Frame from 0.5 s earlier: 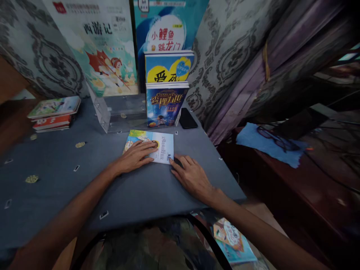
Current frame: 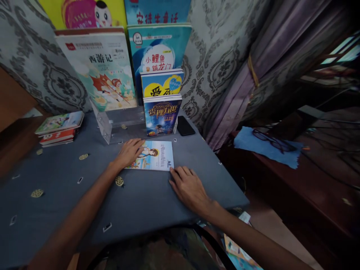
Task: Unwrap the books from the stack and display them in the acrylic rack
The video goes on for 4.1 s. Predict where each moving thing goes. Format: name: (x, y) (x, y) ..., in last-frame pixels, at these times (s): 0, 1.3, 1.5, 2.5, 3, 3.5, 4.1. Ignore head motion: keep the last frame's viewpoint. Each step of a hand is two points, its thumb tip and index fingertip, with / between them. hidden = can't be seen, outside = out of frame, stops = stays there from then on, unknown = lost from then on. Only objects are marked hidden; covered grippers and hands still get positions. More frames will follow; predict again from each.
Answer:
light blue book with girl in straw hat: (150, 155) (143, 163) stops
left hand: (143, 148)/(144, 141) (141, 154)/(140, 147) (141, 151)/(142, 144) (142, 152)/(142, 146) (133, 149)/(134, 143) (132, 149)/(134, 144) (148, 167)/(148, 157)
right hand: (170, 180)/(170, 169) (153, 148)/(150, 144) (152, 146)/(149, 143) (151, 144)/(148, 138) (149, 143)/(150, 137) (151, 154)/(152, 145) (152, 169)/(153, 156)

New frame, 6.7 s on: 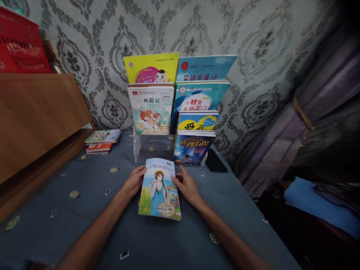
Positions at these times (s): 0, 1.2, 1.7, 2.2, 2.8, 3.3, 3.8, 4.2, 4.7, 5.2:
light blue book with girl in straw hat: (160, 188) (145, 140) (148, 128) (149, 132) (149, 134) stops
right hand: (171, 177)/(173, 167) (162, 141)/(159, 135) (163, 132)/(162, 122) (158, 135)/(165, 119) (159, 142)/(163, 127) (160, 145)/(163, 130) (156, 165)/(154, 151) (149, 184)/(143, 177) stops

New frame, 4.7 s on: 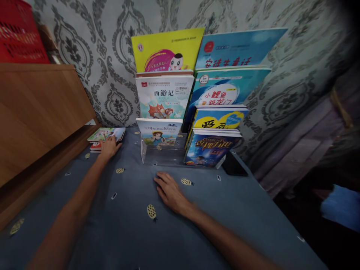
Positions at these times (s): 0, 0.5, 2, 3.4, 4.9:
green and blue book with boy playing guitar: (107, 134) (105, 138) (149, 215) (183, 221) (183, 221)
left hand: (120, 143)/(116, 137) (113, 146)/(115, 145) (140, 196)/(137, 195) (159, 197)/(162, 185) (182, 197)/(196, 199)
right hand: (158, 187)/(152, 179) (158, 186)/(152, 180) (162, 184)/(159, 174) (163, 203)/(157, 190) (198, 180)/(188, 173)

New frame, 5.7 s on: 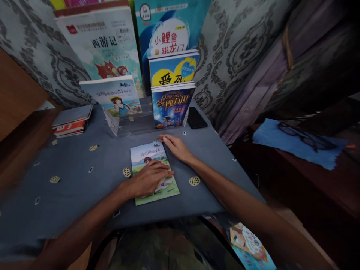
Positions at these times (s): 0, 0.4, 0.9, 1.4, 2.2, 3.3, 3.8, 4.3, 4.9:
green and blue book with boy playing guitar: (153, 171) (152, 169) (149, 154) (148, 151) (148, 152) (148, 152) (146, 153) (126, 163) (125, 160)
left hand: (161, 177)/(174, 177) (170, 201)/(179, 197) (164, 179)/(172, 178) (158, 167)/(166, 164) (134, 145)/(140, 143) (135, 146)/(140, 143) (135, 147)/(139, 143) (134, 145)/(138, 144) (149, 160)/(147, 155)
right hand: (162, 138)/(156, 136) (162, 138)/(156, 137) (164, 137)/(157, 135) (162, 139)/(156, 137) (134, 187)/(125, 183) (153, 157)/(146, 150) (152, 156)/(147, 148) (127, 202)/(120, 189) (160, 148)/(155, 149)

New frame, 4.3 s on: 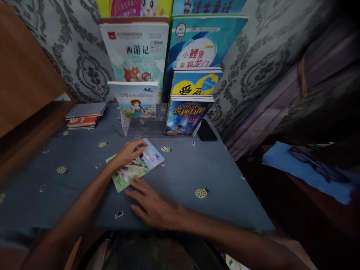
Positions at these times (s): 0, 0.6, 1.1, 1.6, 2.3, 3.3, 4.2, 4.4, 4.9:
green and blue book with boy playing guitar: (135, 164) (134, 161) (134, 161) (134, 161) (134, 163) (146, 158) stops
left hand: (145, 148)/(148, 147) (157, 165)/(155, 160) (158, 161)/(154, 162) (157, 164)/(154, 162) (140, 154)/(142, 150) (131, 143)/(135, 140) (157, 177)/(157, 167) (157, 176)/(158, 167) (156, 174)/(158, 167)
right hand: (133, 204)/(127, 190) (172, 154)/(166, 155) (172, 151)/(167, 148) (166, 161)/(160, 155) (161, 171)/(159, 163) (156, 144)/(156, 137) (158, 148)/(157, 141) (162, 155)/(156, 147) (166, 162)/(159, 161)

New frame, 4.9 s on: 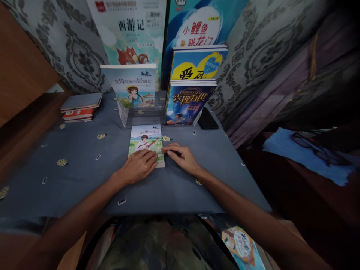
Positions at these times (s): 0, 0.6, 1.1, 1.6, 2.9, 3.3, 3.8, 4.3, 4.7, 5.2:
green and blue book with boy playing guitar: (146, 146) (146, 146) (146, 146) (146, 146) (146, 146) (146, 147) (144, 142) (141, 134) (141, 134) (138, 128)
left hand: (156, 163)/(158, 157) (158, 167)/(158, 157) (157, 167)/(159, 157) (160, 143)/(163, 135) (142, 146)/(138, 135) (135, 136)/(134, 129) (130, 131)/(134, 125) (126, 137)/(131, 129) (126, 137)/(132, 129) (123, 129)/(127, 127)
right hand: (167, 151)/(159, 150) (167, 163)/(158, 162) (167, 168)/(158, 167) (167, 169)/(158, 168) (158, 152)/(157, 143) (158, 151)/(156, 142) (159, 142)/(155, 135) (160, 143)/(157, 144) (161, 141)/(157, 140) (159, 133)/(152, 124)

